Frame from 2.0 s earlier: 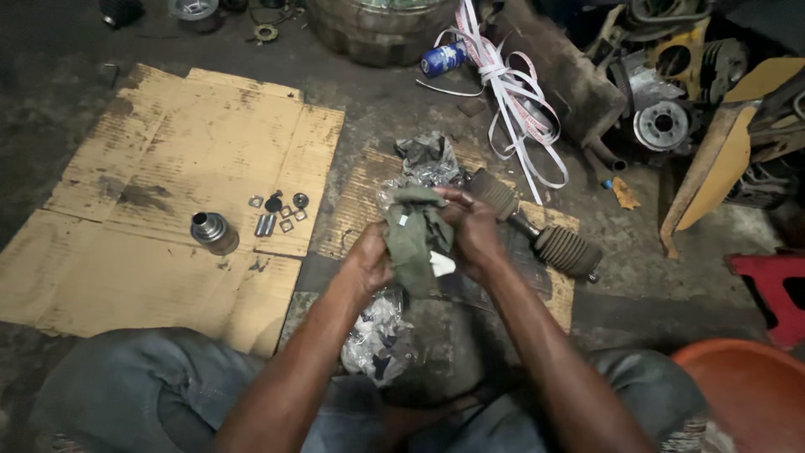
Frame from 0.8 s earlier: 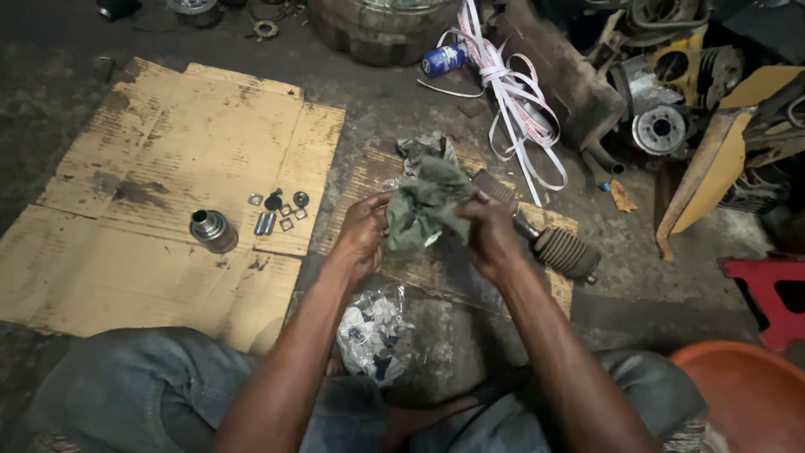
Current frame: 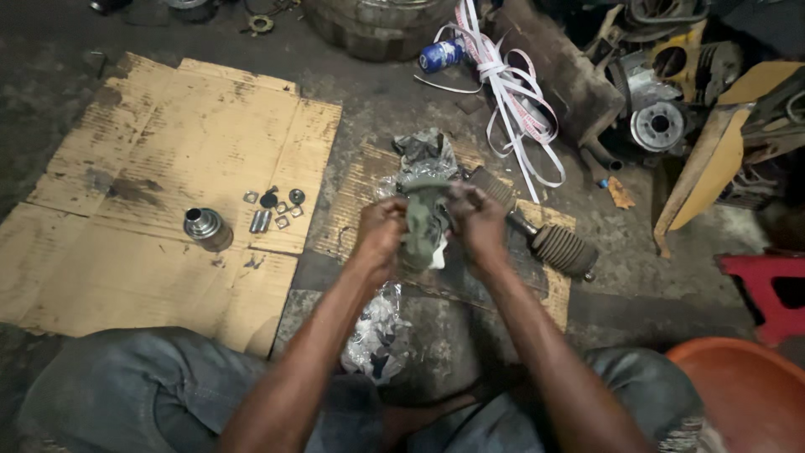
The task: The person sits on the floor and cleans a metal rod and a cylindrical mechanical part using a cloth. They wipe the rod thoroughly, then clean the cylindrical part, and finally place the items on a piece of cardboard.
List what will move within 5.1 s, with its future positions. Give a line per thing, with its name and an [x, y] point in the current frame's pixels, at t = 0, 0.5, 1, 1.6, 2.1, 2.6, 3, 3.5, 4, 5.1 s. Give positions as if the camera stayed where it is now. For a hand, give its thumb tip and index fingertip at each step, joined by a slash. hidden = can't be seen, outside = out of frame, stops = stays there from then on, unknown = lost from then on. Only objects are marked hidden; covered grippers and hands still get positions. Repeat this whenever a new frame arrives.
left hand: [408, 221]/[420, 212] [404, 218]/[412, 207] [398, 217]/[405, 202] [409, 212]/[406, 192] [413, 217]/[413, 197] [428, 219]/[418, 200] [406, 214]/[409, 198] [417, 218]/[421, 204] [409, 221]/[416, 203] [411, 228]/[423, 216]
right hand: [455, 202]/[448, 194] [434, 227]/[429, 207] [432, 215]/[433, 219] [442, 209]/[435, 195] [439, 219]/[432, 198] [447, 212]/[428, 194] [444, 221]/[437, 191] [439, 205]/[437, 185] [456, 209]/[449, 193] [441, 213]/[439, 192]

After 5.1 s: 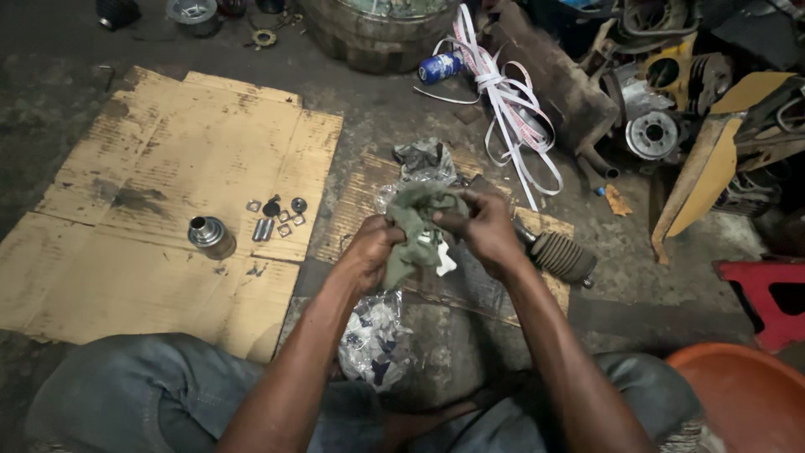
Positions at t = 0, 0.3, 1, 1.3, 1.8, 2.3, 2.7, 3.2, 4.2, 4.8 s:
left hand: [409, 234]/[420, 222] [406, 229]/[416, 217] [409, 233]/[412, 217] [402, 223]/[407, 214] [403, 228]/[410, 220] [408, 235]/[421, 221] [394, 218]/[413, 210] [398, 218]/[412, 218] [392, 210]/[420, 210] [400, 214]/[421, 216]
right hand: [438, 219]/[436, 198] [428, 229]/[428, 202] [422, 232]/[422, 219] [412, 228]/[403, 226] [423, 228]/[414, 223] [440, 206]/[441, 205] [445, 202]/[443, 202] [452, 214]/[451, 197] [469, 184]/[455, 189] [478, 180]/[467, 188]

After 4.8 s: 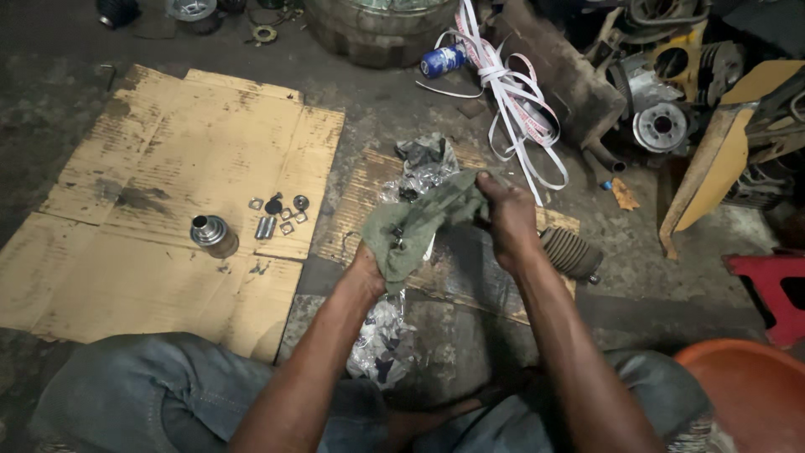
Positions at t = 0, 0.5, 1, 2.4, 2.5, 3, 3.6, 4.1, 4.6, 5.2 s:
green cloth rag: [419, 223] [425, 212] [429, 209] [423, 216] [424, 213] [446, 224] [393, 221] [410, 237] [414, 234] [411, 242]
small shiny metal joint piece: [398, 235] hidden hidden hidden [412, 219] hidden hidden [414, 246] hidden hidden
right hand: [482, 175]/[471, 183] [493, 167]/[479, 176] [521, 164]/[498, 175] [494, 194]/[487, 192] [503, 189]/[497, 187] [540, 182]/[519, 171] [406, 237]/[405, 223] [442, 208]/[445, 199] [428, 219]/[435, 212] [412, 236]/[413, 219]

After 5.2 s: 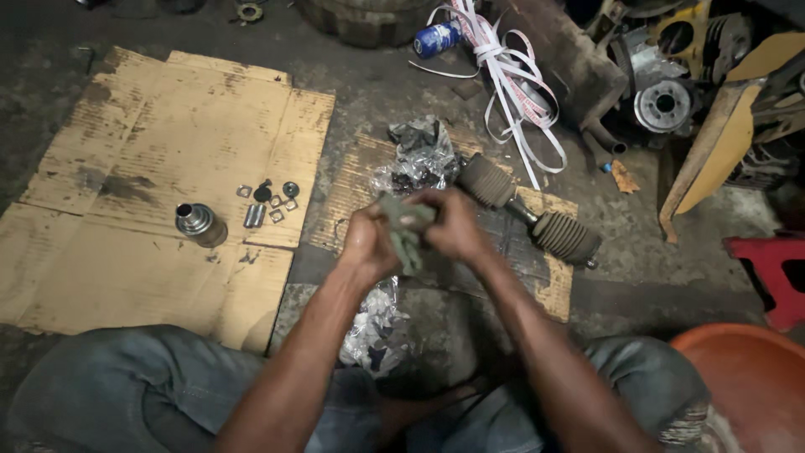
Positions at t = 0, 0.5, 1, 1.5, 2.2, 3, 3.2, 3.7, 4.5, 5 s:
green cloth rag: [405, 230] [402, 216] [417, 221] [405, 213] [420, 207] [406, 232] [411, 228] [423, 210] [414, 226] [413, 226]
left hand: [384, 205]/[417, 199] [382, 218]/[395, 200] [415, 224]/[426, 202] [395, 210]/[397, 197] [390, 208]/[401, 194] [403, 228]/[410, 210] [410, 226]/[414, 212] [407, 213]/[416, 209] [394, 207]/[406, 205] [397, 221]/[407, 214]
right hand: [405, 224]/[406, 207] [416, 208]/[420, 189] [428, 187]/[429, 183] [428, 194]/[419, 174] [448, 187]/[451, 162] [438, 221]/[424, 202] [436, 212]/[429, 197] [449, 185]/[436, 184] [438, 203]/[432, 194] [417, 221]/[420, 197]

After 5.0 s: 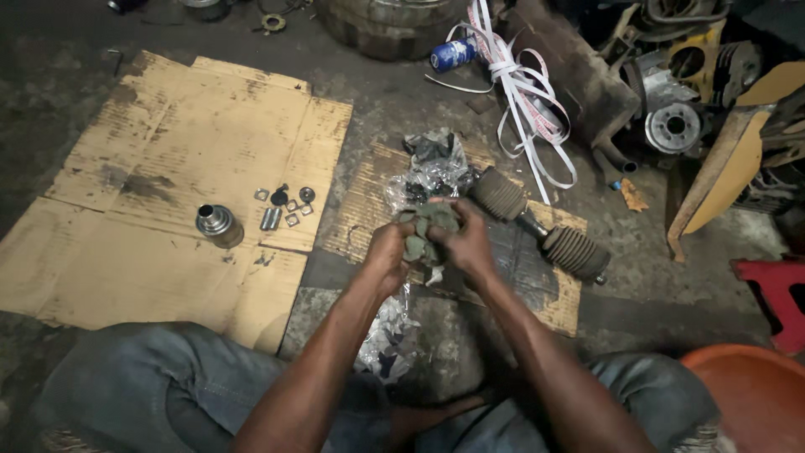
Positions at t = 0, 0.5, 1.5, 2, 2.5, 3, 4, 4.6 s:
green cloth rag: [426, 235] [426, 233] [429, 226] [430, 224] [427, 241] [443, 218] [423, 236] [438, 229]
left hand: [411, 230]/[421, 223] [406, 212]/[425, 215] [427, 231]/[430, 226] [423, 219]/[412, 230] [433, 233]/[430, 234] [417, 216]/[411, 223] [417, 224]/[431, 219] [426, 224]/[431, 219]
right hand: [431, 231]/[434, 207] [436, 221]/[436, 210] [437, 219]/[441, 209] [444, 216]/[439, 202] [446, 219]/[449, 222] [457, 209]/[445, 187] [431, 228]/[425, 215] [463, 205]/[450, 196]

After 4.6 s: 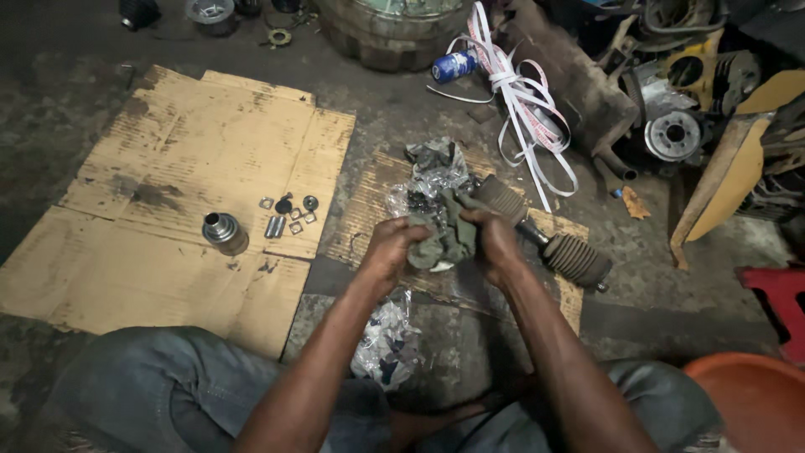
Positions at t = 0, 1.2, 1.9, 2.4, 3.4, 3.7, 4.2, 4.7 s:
green cloth rag: [441, 235] [411, 243] hidden hidden [409, 279] [396, 265] [386, 323] [331, 343]
small shiny metal joint piece: hidden [430, 226] [325, 212] [301, 212] stops
metal axle rod with two rubber boots: [536, 233] [536, 233] [536, 233] [536, 233] [543, 235] [539, 236] [555, 225] [468, 249]
left hand: [429, 230]/[434, 225] [425, 234]/[421, 220] [402, 239]/[427, 235] [492, 285]/[489, 278] [393, 231]/[412, 237] [371, 227]/[394, 231] [382, 293]/[388, 290] [327, 315]/[323, 311]
right hand: [465, 212]/[453, 202] [443, 235]/[433, 219] [325, 203]/[330, 207] [253, 278]/[273, 337] [531, 238]/[541, 225] [526, 236]/[537, 229] [543, 231]/[549, 223] [459, 254]/[466, 246]

